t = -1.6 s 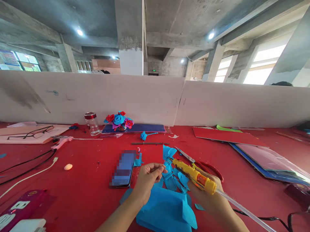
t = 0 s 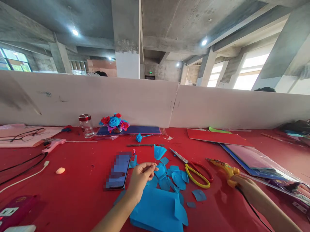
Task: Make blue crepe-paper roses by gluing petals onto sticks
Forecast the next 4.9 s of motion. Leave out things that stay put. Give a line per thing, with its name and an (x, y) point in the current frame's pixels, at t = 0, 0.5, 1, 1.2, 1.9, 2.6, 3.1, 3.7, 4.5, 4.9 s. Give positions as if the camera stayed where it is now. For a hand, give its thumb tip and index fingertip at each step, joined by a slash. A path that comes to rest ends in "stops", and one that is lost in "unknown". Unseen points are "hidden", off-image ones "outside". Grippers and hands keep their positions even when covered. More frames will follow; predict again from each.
blue crepe-paper rose on a stick: (159, 152) (155, 150) (158, 153) (157, 152) (159, 154) (157, 155) (160, 160) (162, 162) stops
blue crepe-paper petal: hidden hidden hidden hidden (162, 177) (163, 176) (162, 167) (162, 167) (161, 168) (162, 165)
left hand: (158, 164)/(158, 166) (153, 161)/(154, 164) (151, 163)/(154, 165) (149, 162)/(152, 165) (147, 164)/(151, 163) (142, 166)/(148, 163) (143, 175)/(151, 166) (144, 178)/(153, 168) stops
right hand: (228, 174)/(222, 173) (187, 189)/(176, 184) unknown

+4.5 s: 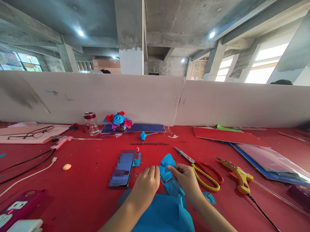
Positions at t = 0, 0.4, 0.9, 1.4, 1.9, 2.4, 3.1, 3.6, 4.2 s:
left hand: (149, 176)/(158, 167) (149, 177)/(158, 167) (151, 178)/(159, 169) (151, 178)/(159, 169) (152, 178)/(160, 169) (152, 178)/(160, 169) (154, 178)/(161, 170) (153, 175)/(162, 173) (153, 175)/(162, 173)
right hand: (167, 164)/(175, 176) (173, 163)/(178, 168) (172, 167)/(167, 168) (171, 168)/(168, 168) (170, 168)/(168, 167) (172, 167)/(169, 166) (173, 168)/(168, 165) (174, 169)/(169, 166) (173, 172)/(168, 167)

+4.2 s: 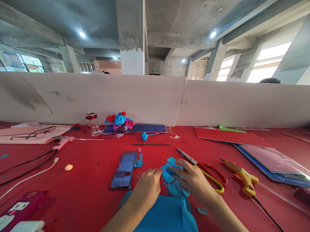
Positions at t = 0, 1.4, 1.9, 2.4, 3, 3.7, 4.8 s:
blue crepe-paper rose on a stick: (171, 168) (174, 172) (169, 173) (166, 174) (165, 174) (166, 175) (183, 154)
left hand: (155, 176)/(164, 174) (165, 165)/(165, 167) (164, 169)/(171, 168) (163, 172)/(170, 170) (161, 169)/(169, 167) (160, 168)/(167, 166) (163, 165)/(165, 161)
right hand: (176, 173)/(171, 168) (174, 171)/(173, 183) (175, 171)/(167, 172) (176, 173)/(168, 175) (176, 173)/(167, 175) (175, 173)/(166, 176) (177, 166)/(174, 168)

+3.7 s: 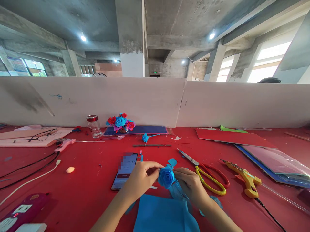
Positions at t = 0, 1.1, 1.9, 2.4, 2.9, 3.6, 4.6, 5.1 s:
yellow hot glue gun: (248, 179) (248, 179) (248, 179) (248, 179) (248, 179) (248, 179) (242, 167) (240, 163)
blue crepe-paper rose on a stick: (167, 177) (183, 155) (178, 177) (178, 189) (174, 176) (183, 175) (169, 151) (172, 157)
left hand: (161, 170)/(168, 168) (163, 166)/(166, 163) (174, 188)/(177, 188) (168, 174)/(174, 172) (163, 172)/(165, 163) (172, 179)/(174, 174) (161, 164)/(162, 172) (161, 166)/(161, 175)
right hand: (176, 175)/(167, 177) (178, 167)/(175, 170) (173, 181)/(176, 192) (175, 182)/(167, 187) (177, 173)/(170, 180) (173, 177)/(173, 185) unknown

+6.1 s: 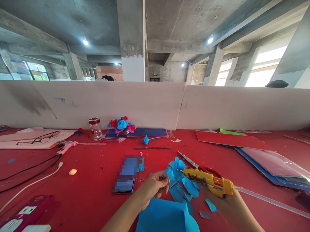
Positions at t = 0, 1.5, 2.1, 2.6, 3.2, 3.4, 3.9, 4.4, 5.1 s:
yellow hot glue gun: (211, 181) (215, 185) (215, 186) (215, 188) (214, 185) (216, 187) (217, 188) (216, 189) (216, 190)
right hand: (201, 185)/(202, 189) (203, 189)/(203, 188) (205, 190)/(204, 190) (204, 191)/(205, 191) (201, 187)/(199, 180) (202, 189)/(201, 184) stops

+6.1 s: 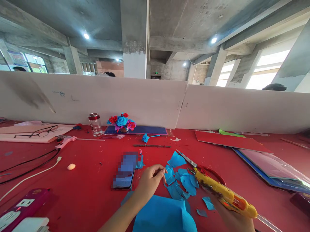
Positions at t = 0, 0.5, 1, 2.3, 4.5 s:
yellow hot glue gun: (226, 194) (214, 195) (213, 196) (217, 202) (235, 170)
blue crepe-paper rose on a stick: (176, 160) (179, 162) (181, 164) (182, 164) (171, 188)
left hand: (166, 169)/(169, 174) (158, 176)/(166, 169) (158, 180)/(167, 169) (158, 180)/(168, 170) (168, 173)/(172, 178)
right hand: (211, 191)/(208, 190) (202, 192)/(200, 189) (203, 192)/(202, 190) (205, 199)/(203, 193) (223, 169)/(225, 173)

